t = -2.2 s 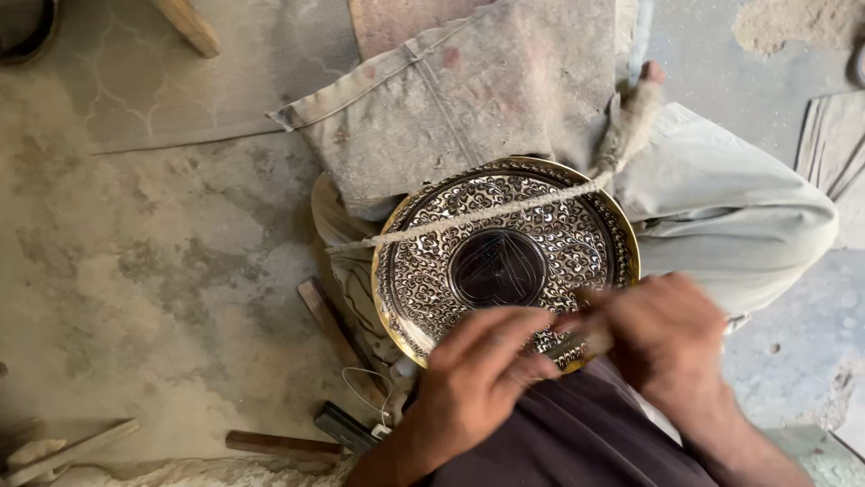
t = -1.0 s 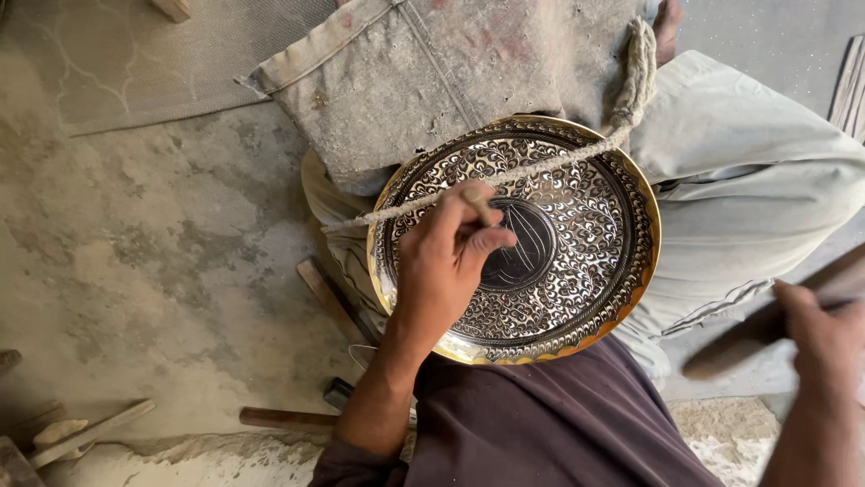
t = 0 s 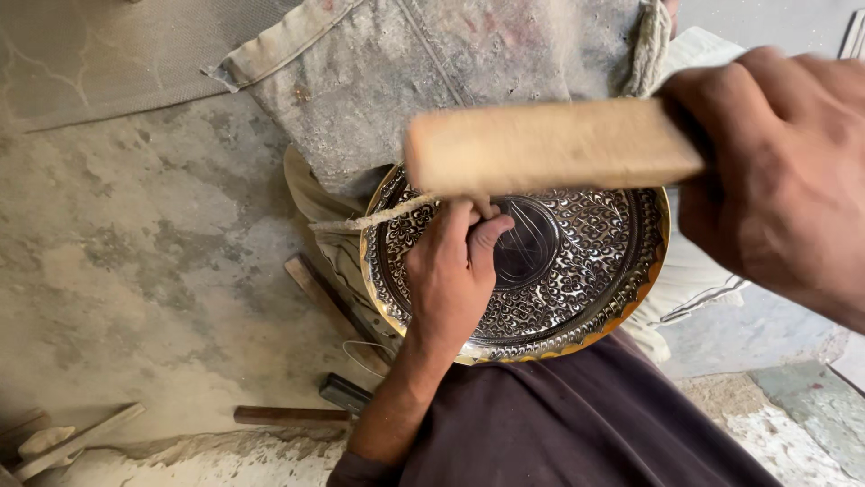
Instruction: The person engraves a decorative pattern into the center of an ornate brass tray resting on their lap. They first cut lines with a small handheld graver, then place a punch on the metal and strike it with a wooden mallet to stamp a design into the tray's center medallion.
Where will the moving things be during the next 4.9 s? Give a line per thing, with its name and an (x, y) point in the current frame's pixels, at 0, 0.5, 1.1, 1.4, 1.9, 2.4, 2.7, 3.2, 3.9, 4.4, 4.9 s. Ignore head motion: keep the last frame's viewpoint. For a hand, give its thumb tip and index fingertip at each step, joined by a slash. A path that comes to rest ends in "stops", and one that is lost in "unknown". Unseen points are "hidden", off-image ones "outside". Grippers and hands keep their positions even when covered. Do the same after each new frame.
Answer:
small engraving punch: (485, 208) (477, 220) (492, 208) (500, 203) (580, 214) (593, 233) (584, 225) (488, 195) (501, 190) (497, 195) (495, 205)
wooden bar mallet: (595, 143) (569, 162) (629, 161) (716, 96) (756, 238) (757, 271) (690, 268) (808, 222) (652, 96) (670, 76) (662, 81)
left hand: (506, 219)/(489, 208) (504, 222)/(477, 220) (505, 224)/(486, 208) (521, 218)/(503, 194) (540, 215)/(578, 201) (552, 226)/(586, 222) (545, 216)/(579, 213) (517, 219)/(494, 185) (515, 214)/(499, 181) (516, 215)/(495, 188) (515, 220)/(496, 193)
right hand: (690, 143)/(663, 103) (653, 143)/(630, 85) (719, 179)/(708, 100) (748, 168)/(769, 74) (716, 262)/(752, 230) (692, 301)/(731, 278) (701, 296)/(736, 269) (720, 253)/(796, 206) (712, 150)/(689, 85) (721, 147)/(705, 73) (707, 145)/(706, 57)

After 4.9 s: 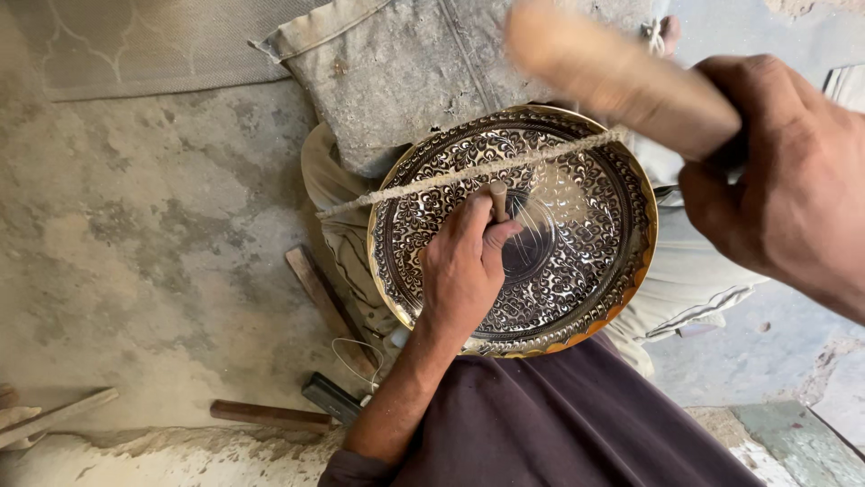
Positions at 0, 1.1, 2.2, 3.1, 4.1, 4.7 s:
small engraving punch: (499, 203) (486, 240) hidden (372, 260) (488, 195) (500, 211)
wooden bar mallet: (655, 97) (562, 177) (535, 237) (675, 252) (729, 188) (636, 191)
left hand: (516, 219)/(501, 192) (515, 242)/(494, 242) (517, 278)/(501, 261) (410, 247)/(383, 243) (509, 214)/(492, 197) (521, 226)/(508, 199)
right hand: (693, 156)/(694, 79) (624, 158)/(585, 119) (601, 215)/(548, 161) (613, 288)/(654, 265) (698, 233)/(752, 183) (710, 207)/(685, 143)

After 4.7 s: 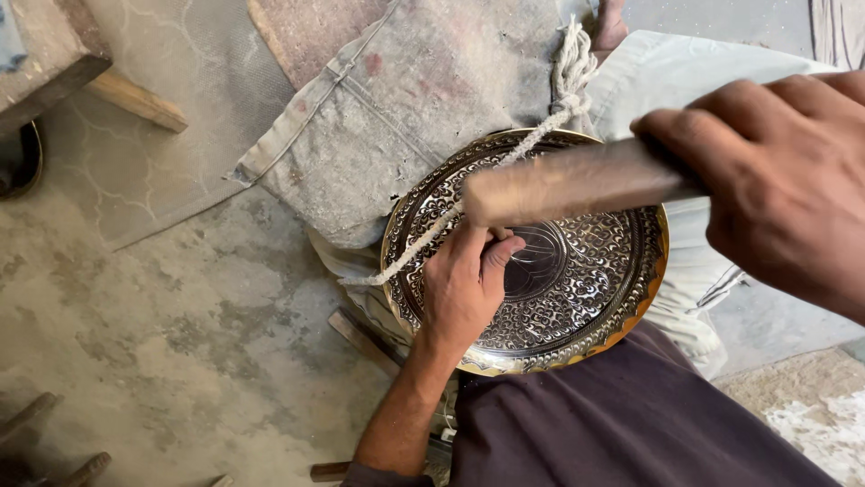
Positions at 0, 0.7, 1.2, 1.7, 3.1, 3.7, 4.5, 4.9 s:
small engraving punch: (497, 233) (511, 243) (519, 253) (528, 254) (542, 266) (547, 276) (407, 332) (461, 262)
wooden bar mallet: (622, 176) (640, 197) (645, 217) (653, 234) (759, 262) (662, 312) (702, 199) (729, 232)
left hand: (521, 241)/(502, 218) (529, 252)/(513, 239) (535, 262)/(525, 239) (538, 269)/(535, 237) (529, 284)/(544, 253) (535, 294)/(553, 269) (432, 328)/(419, 323) (490, 263)/(472, 259)
right hand: (704, 168)/(654, 114) (725, 198)/(680, 138) (720, 224)/(699, 163) (724, 255)/(702, 197) (702, 302)/(751, 256) (690, 339)/(702, 292) (654, 250)/(686, 212) (670, 269)/(700, 239)

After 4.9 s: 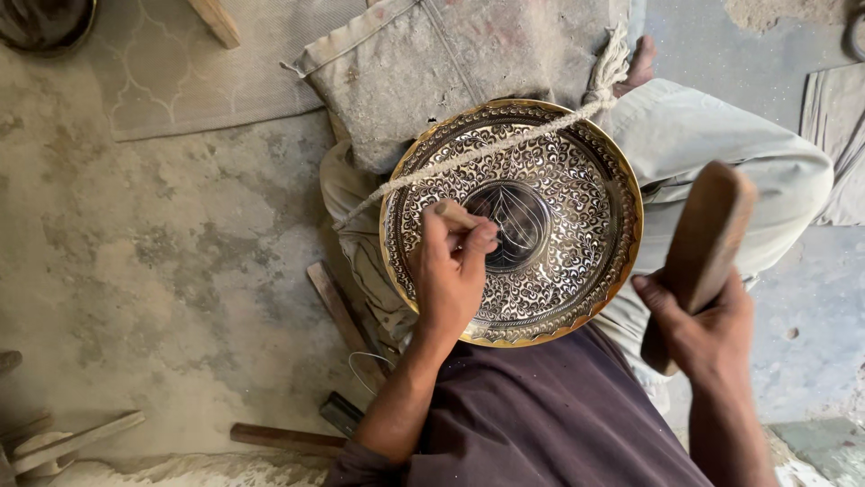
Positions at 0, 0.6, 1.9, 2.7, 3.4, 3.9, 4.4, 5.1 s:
small engraving punch: (462, 218) (487, 210) (567, 235) (552, 235) (521, 216) (494, 221) (484, 231) (470, 244)
wooden bar mallet: (697, 264) (625, 136) (684, 256) (684, 272) (725, 171) (599, 166) (528, 176) (515, 179)
left hand: (489, 223)/(473, 219) (511, 222)/(492, 208) (544, 246)/(574, 222) (523, 243)/(546, 233) (523, 239)/(524, 203) (510, 230)/(498, 210) (495, 231)/(480, 230) (497, 238)/(483, 239)
right hand: (640, 285)/(672, 268) (660, 171)/(656, 89) (705, 283)/(696, 233) (699, 286)/(710, 251) (700, 220)/(682, 169) (654, 182)/(625, 136) (615, 169)/(563, 125) (603, 177)/(558, 134)

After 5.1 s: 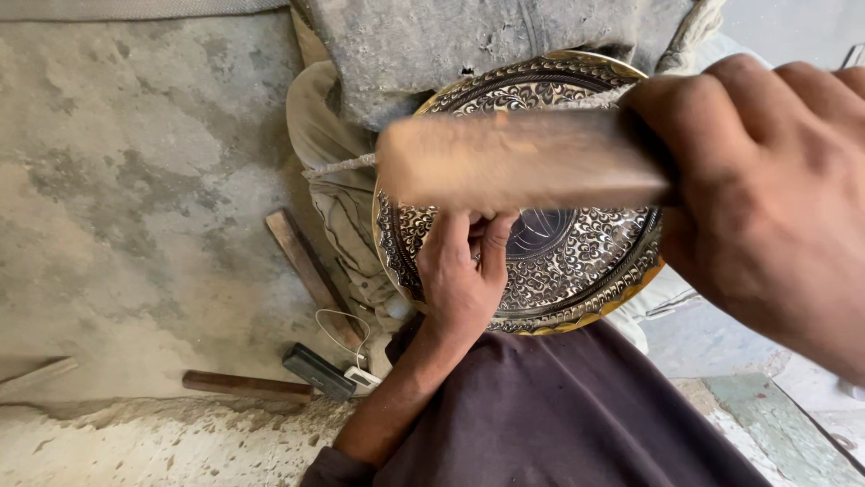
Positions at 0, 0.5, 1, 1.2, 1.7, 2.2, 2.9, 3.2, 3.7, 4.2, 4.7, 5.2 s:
small engraving punch: (477, 219) (473, 212) (468, 205) (419, 219) (471, 202) (512, 186) (518, 191) (539, 206) (561, 208) (539, 194) (540, 185) (525, 201)
wooden bar mallet: (561, 160) (598, 189) (645, 236) (851, 173) (859, 229) (829, 185) (668, 141) (676, 198) (687, 232) (700, 228) (762, 168) (643, 170)
left hand: (512, 216)/(493, 214) (510, 223)/(491, 212) (501, 214)/(486, 210) (455, 223)/(434, 228) (501, 214)/(481, 198) (534, 203)/(521, 173) (538, 209)/(519, 191) (552, 224)/(550, 200) (554, 222)/(576, 191) (543, 216)/(547, 190) (542, 210)/(548, 168) (534, 213)/(531, 173)
right hand: (677, 173)/(636, 110) (685, 185)/(636, 132) (745, 240)/(720, 179) (769, 244)/(828, 197) (773, 277)/(825, 253) (762, 236)/(819, 188) (726, 189)/(732, 101) (737, 208)/(746, 153) (712, 251)/(739, 207) (716, 258)/(752, 210) (735, 233)/(759, 200) (748, 176)/(721, 131)

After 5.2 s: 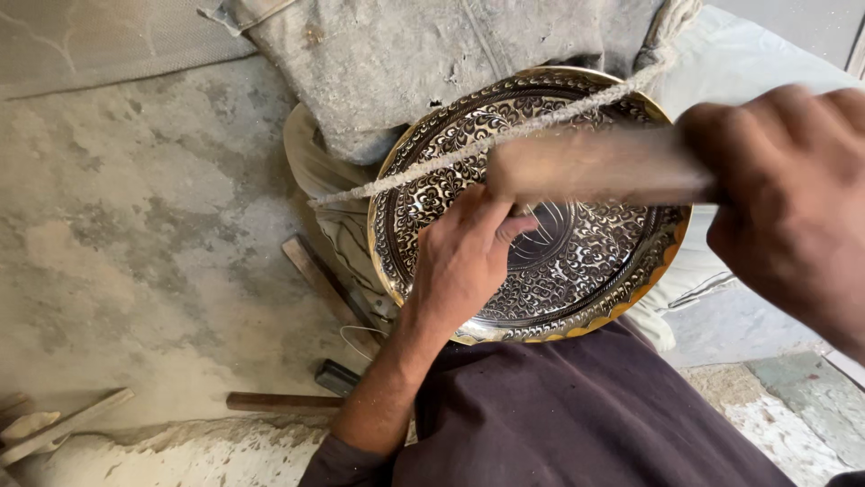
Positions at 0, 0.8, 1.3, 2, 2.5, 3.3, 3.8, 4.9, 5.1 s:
small engraving punch: (522, 207) (513, 195) (508, 187) (507, 204) (507, 215) (569, 204) (525, 183) (506, 204) hidden
wooden bar mallet: (635, 166) (593, 190) (707, 159) (619, 162) (620, 168) (776, 198) (760, 191) (656, 163) (675, 161)
left hand: (532, 218)/(524, 179) (513, 227)/(494, 216) (534, 205)/(511, 194) (524, 216)/(502, 200) (526, 219)/(507, 200) (552, 229)/(570, 190) (538, 211)/(532, 178) (526, 211)/(510, 198) (514, 213)/(493, 197)
right hand: (746, 162)/(710, 121) (705, 174)/(666, 106) (739, 205)/(760, 135) (727, 166)/(672, 98) (721, 174)/(679, 104) (722, 242)/(744, 201) (757, 239)/(796, 201) (707, 188)/(710, 114) (671, 160)/(674, 102)

